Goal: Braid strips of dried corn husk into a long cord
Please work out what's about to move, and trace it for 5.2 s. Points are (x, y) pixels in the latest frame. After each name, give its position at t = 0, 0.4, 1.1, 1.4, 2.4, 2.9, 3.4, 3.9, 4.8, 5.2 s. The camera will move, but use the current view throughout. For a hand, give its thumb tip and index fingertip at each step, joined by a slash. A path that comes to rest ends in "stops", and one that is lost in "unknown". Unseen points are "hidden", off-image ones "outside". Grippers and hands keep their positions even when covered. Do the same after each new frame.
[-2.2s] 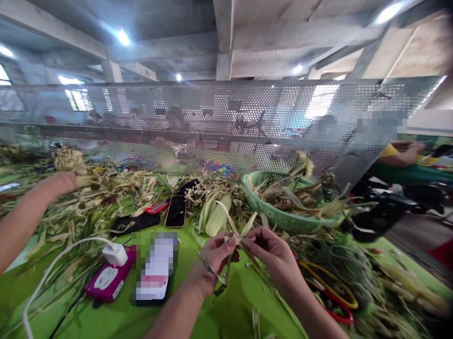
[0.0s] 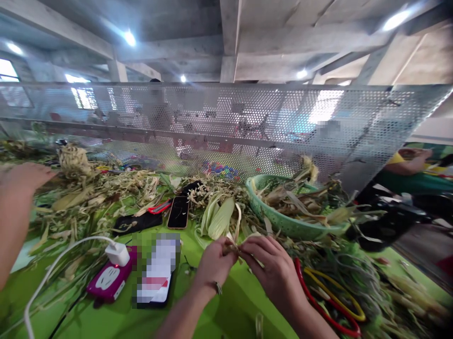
braided corn husk strips: (235, 247) (239, 245) (241, 248) (236, 256) (238, 262) (238, 262) (236, 250) (234, 248) (233, 245) (241, 251)
left hand: (240, 252)/(237, 254) (245, 248)/(246, 255) (250, 254)/(247, 265) (246, 260)/(241, 262) (240, 269)/(240, 260) (237, 267)/(238, 262) (242, 258)/(234, 256) (243, 257)/(235, 255) (234, 237)/(229, 246) (245, 248)/(245, 249)
right hand: (243, 253)/(239, 249) (244, 251)/(244, 255) (253, 246)/(247, 245) (244, 255)/(243, 262) (254, 263)/(252, 270) (247, 260)/(238, 259) (253, 250)/(245, 247) (245, 258)/(233, 253) (245, 248)/(247, 258) (249, 243)/(248, 249)

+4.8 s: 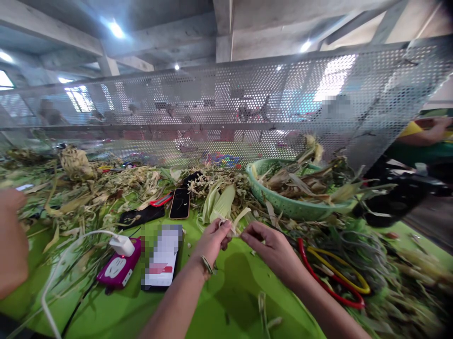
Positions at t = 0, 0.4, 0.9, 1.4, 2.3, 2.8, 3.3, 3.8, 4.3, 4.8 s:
braided corn husk strips: (232, 230) (241, 235) (231, 230) (233, 230) (227, 224) (233, 227) (234, 230) (245, 237) (247, 240) (254, 250)
left hand: (233, 222)/(229, 231) (244, 232)/(246, 233) (227, 219)/(241, 225) (229, 222)/(243, 222) (227, 217)/(232, 219) (232, 220)/(237, 228) (233, 221)/(234, 233) (247, 233)/(255, 243) (254, 245)/(256, 251) (264, 262)/(264, 270)
right hand: (244, 232)/(247, 241) (247, 227)/(248, 233) (249, 226)/(252, 226) (234, 247)/(237, 247) (238, 243)/(238, 244) (243, 230)/(238, 226) (250, 226)/(249, 227) (249, 226)/(249, 232) (255, 224)/(256, 224) (246, 235)/(249, 240)

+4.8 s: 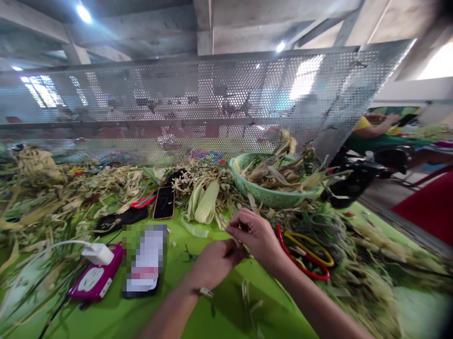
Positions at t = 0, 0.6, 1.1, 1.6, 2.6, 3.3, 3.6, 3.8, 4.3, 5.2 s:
braided corn husk strips: (236, 241) (221, 226) (222, 227) (218, 221) (218, 222) (224, 224) (226, 225) (228, 228) (236, 233) (242, 238)
left hand: (245, 251)/(246, 258) (216, 218)/(224, 224) (223, 220)/(224, 232) (214, 216)/(221, 227) (216, 217)/(218, 222) (223, 219)/(224, 229) (224, 222)/(224, 230) (228, 226)/(230, 232) (237, 231)/(244, 234) (244, 240)/(247, 243)
right hand: (229, 227)/(232, 232) (231, 218)/(230, 223) (230, 216)/(236, 230) (230, 220)/(233, 220) (218, 235)/(229, 250) (230, 219)/(234, 234) (231, 217)/(237, 233) (233, 215)/(234, 227) (240, 213)/(235, 219) (247, 208)/(243, 208)

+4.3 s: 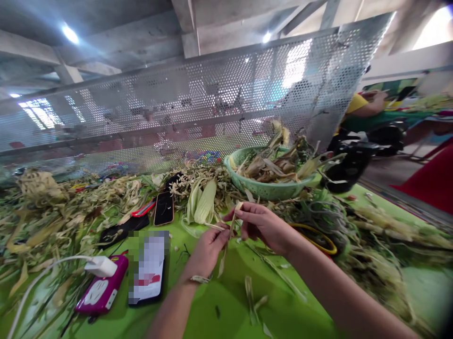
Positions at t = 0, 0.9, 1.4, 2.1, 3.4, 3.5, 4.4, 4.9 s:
braided corn husk strips: (232, 231) (239, 235) (232, 244) (240, 240) (228, 230) (228, 229) (215, 221) (216, 222)
left hand: (232, 229)/(241, 231) (240, 237)/(245, 240) (244, 243)/(247, 243) (247, 243)/(253, 247) (227, 226)/(232, 238) (224, 225)/(232, 233) (211, 216)/(213, 224) (212, 217)/(215, 223)
right hand: (234, 210)/(230, 217) (241, 204)/(237, 205) (224, 228)/(224, 231) (228, 217)/(227, 220) (232, 214)/(239, 224) (234, 212)/(239, 220) (222, 226)/(225, 232) (223, 222)/(225, 227)

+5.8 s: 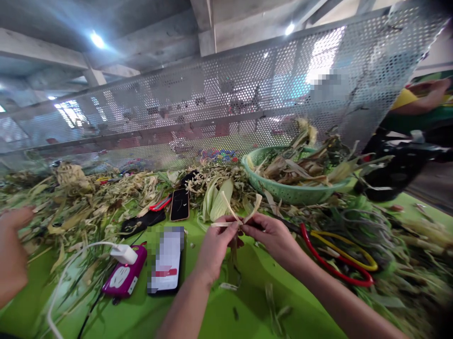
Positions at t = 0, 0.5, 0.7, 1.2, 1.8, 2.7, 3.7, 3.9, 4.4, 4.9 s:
left hand: (236, 220)/(241, 221) (241, 223)/(241, 227) (241, 222)/(243, 224) (248, 230)/(246, 230) (247, 228)/(249, 236) (235, 221)/(235, 227) (238, 221)/(239, 231) (229, 216)/(232, 223) (242, 236)/(240, 242) (240, 226)/(238, 227)
right hand: (242, 225)/(243, 232) (241, 224)/(245, 236) (244, 220)/(245, 232) (244, 221)/(243, 220) (244, 227)/(245, 230) (241, 227)/(246, 234) (243, 222)/(246, 233) (234, 236)/(244, 246) (238, 239)/(231, 237) (245, 227)/(241, 226)

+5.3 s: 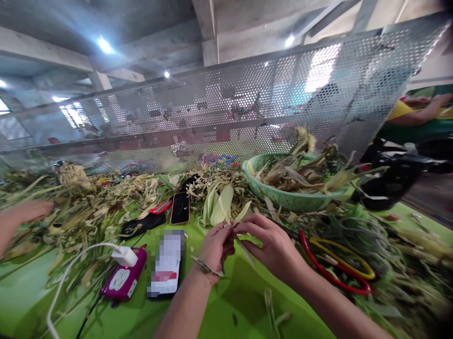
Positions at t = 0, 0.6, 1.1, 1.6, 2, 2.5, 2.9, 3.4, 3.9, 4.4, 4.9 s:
braided corn husk strips: (233, 227) (237, 232) (238, 229) (235, 231) (241, 233) (244, 238) (238, 238) (236, 239) (238, 236) stops
left hand: (235, 225)/(234, 230) (238, 234)/(242, 230) (239, 227)/(241, 231) (242, 236)/(242, 243) (251, 241)/(251, 245) (246, 237)/(251, 239) (246, 238)/(249, 245) (241, 242)/(237, 236) (239, 244)/(242, 236) (240, 234)/(247, 233) (241, 235)/(248, 230)
right hand: (243, 238)/(235, 232) (241, 230)/(244, 237) (244, 226)/(249, 232) (243, 234)/(239, 235) (242, 229)/(249, 228) (250, 222)/(247, 226) (243, 237)/(236, 238) (245, 236)/(244, 241) (247, 232)/(246, 238) (247, 230)/(249, 237) (249, 231)/(244, 236)

